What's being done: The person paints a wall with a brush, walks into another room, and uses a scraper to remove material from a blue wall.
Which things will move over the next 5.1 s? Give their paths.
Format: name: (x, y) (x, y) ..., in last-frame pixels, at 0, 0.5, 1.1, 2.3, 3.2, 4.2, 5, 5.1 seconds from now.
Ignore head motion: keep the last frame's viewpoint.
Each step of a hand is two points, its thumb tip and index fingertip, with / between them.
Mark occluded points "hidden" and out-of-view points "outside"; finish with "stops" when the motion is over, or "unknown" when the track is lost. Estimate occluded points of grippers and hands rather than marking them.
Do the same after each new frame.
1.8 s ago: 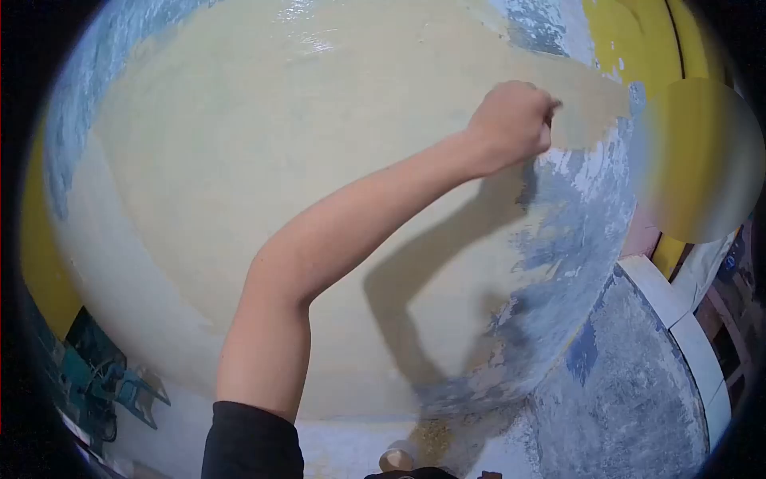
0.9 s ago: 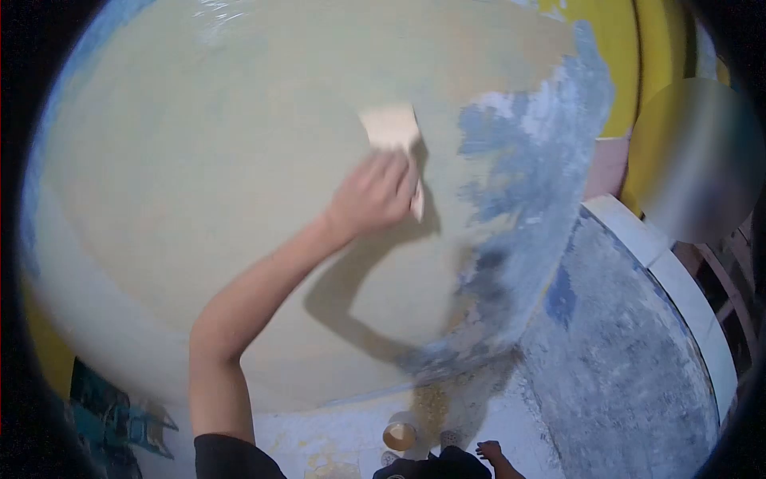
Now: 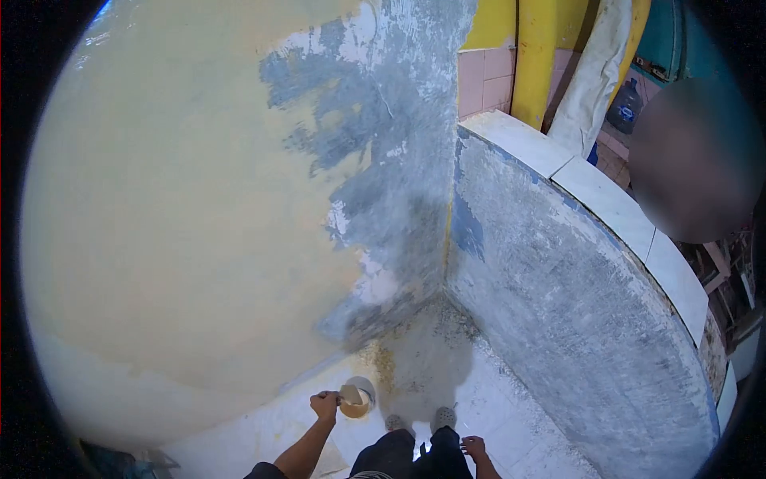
paint brush: (346, 394) (357, 402) (357, 406) hidden hidden hidden hidden hidden
left hand: (335, 390)/(335, 395) (353, 404)/(352, 409) (353, 408)/(347, 410) (384, 412)/(375, 407) (461, 469)/(456, 468) outside unknown
right hand: (462, 438)/(463, 439) (488, 428)/(487, 430) (482, 438)/(482, 440) (480, 478)/outside outside unknown

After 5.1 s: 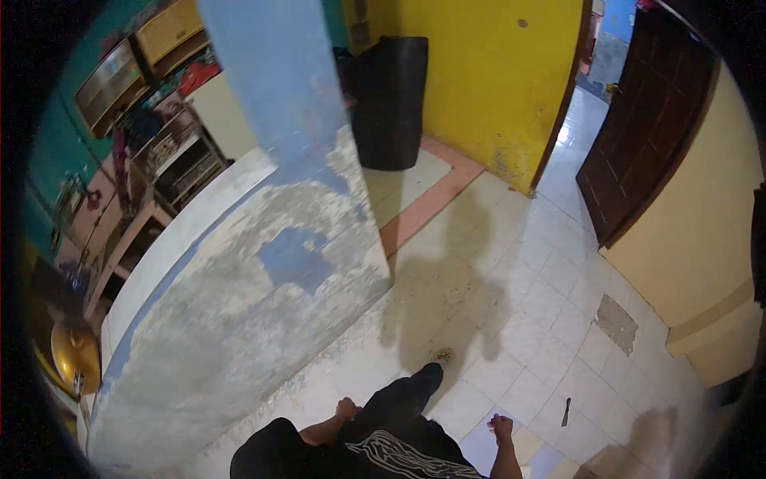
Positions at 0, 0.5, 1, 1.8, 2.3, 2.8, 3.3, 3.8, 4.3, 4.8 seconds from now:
left hand: (364, 410)/(352, 406) (431, 283)/(429, 279) (498, 260)/(488, 261) (497, 145)/(493, 146) (534, 161)/(530, 163) (560, 158)/(559, 160) (561, 140)/(560, 142) (558, 118)/(558, 119) (566, 119)/(570, 121) (550, 97)/(552, 99)
right hand: (494, 414)/(490, 420) (524, 367)/(522, 375) (578, 310)/(575, 313) (587, 195)/(586, 199) (600, 210)/(603, 215) (599, 143)/(599, 146) (588, 134)/(589, 138) (583, 130)/(586, 134) (563, 102)/(565, 103) (558, 88)/(559, 90)

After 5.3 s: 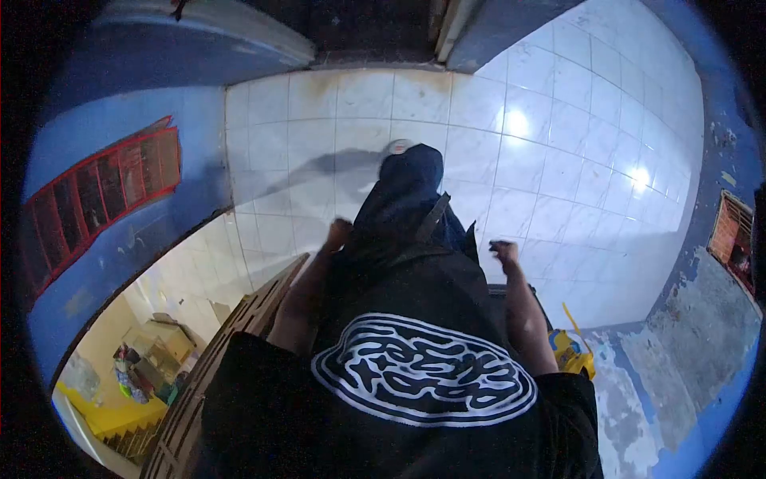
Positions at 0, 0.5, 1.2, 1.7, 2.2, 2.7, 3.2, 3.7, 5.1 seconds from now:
left hand: (356, 231)/(350, 234) (444, 142)/(439, 136) (588, 143)/(581, 146) (620, 57)/(617, 60) (647, 20)/(643, 25) (657, 32)/(656, 38) (654, 27)/(652, 33) (645, 30)/(640, 32) unknown
right hand: (492, 240)/(489, 241) (596, 135)/(591, 138) (655, 146)/(652, 147) (672, 70)/(669, 72) (675, 48)/(674, 50) (656, 6)/(657, 16) outside (678, 21)/(669, 19) unknown

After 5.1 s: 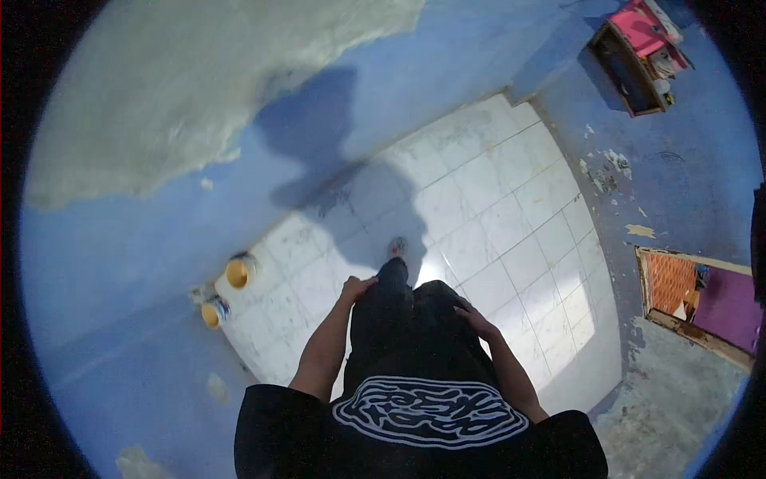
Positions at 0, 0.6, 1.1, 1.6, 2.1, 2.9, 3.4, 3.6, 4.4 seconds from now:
metal scraper with dark handle: (662, 32) (662, 32) (662, 32) (662, 38) (659, 35) (660, 38) (395, 358) (378, 417) (242, 463)
left hand: (376, 279)/(358, 287) (432, 238)/(417, 246) (455, 250)/(451, 259) (491, 269)/(490, 277) (489, 282)/(489, 289) (476, 306)/(470, 313) (432, 380)/(429, 367) (409, 433)/(402, 421) outside/(248, 475)
right hand: (453, 307)/(450, 297) (527, 251)/(519, 250) (651, 122)/(651, 119) (684, 60)/(682, 50) (683, 54)/(680, 44) (665, 56)/(673, 51) (403, 381)/(406, 383) (382, 436)/(387, 437) (225, 467)/(229, 468)

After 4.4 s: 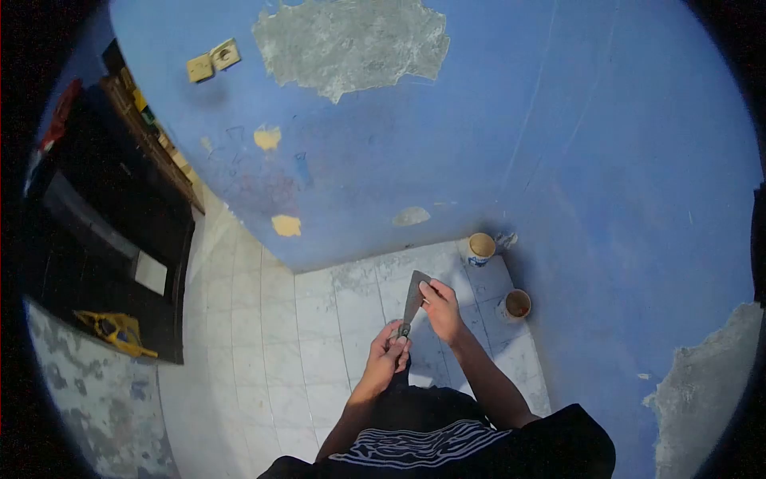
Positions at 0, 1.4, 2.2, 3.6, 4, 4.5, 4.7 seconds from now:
metal scraper with dark handle: (412, 305) (431, 50) (443, 46) (428, 58) (435, 52) stops
left hand: (403, 337)/(405, 322) (432, 53)/(436, 56) (439, 52)/(442, 54) (428, 58)/(433, 60) (435, 56)/(438, 58) stops
right hand: (427, 283)/(421, 284) (421, 39)/(431, 44) (427, 36)/(440, 42) (416, 47)/(432, 50) (419, 41)/(435, 46) stops

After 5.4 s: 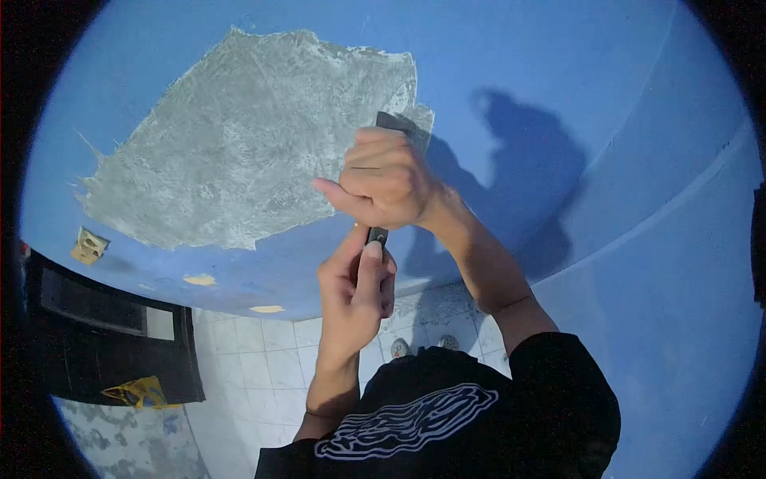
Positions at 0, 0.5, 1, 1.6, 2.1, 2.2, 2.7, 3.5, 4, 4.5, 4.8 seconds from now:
metal scraper with dark handle: (387, 171) (402, 154) (402, 150) (410, 143) (392, 163) (403, 147) (399, 146) (388, 151) (388, 150) (394, 144) (390, 141)
left hand: (378, 234)/(390, 206) (388, 224)/(399, 203) (390, 215)/(399, 193) (393, 211)/(402, 184) (388, 215)/(400, 192) (388, 213)/(399, 184) (381, 219)/(389, 191) (360, 224)/(357, 192) (360, 218)/(356, 206) (371, 228)/(368, 216) (363, 218)/(363, 207)
right hand: (330, 179)/(380, 188) (344, 164)/(389, 178) (342, 159)/(391, 173) (349, 152)/(394, 166) (337, 166)/(386, 177) (340, 156)/(390, 168) (340, 157)/(385, 174) (319, 150)/(369, 161) (308, 190)/(361, 170) (315, 185)/(377, 166) (307, 177)/(367, 161)

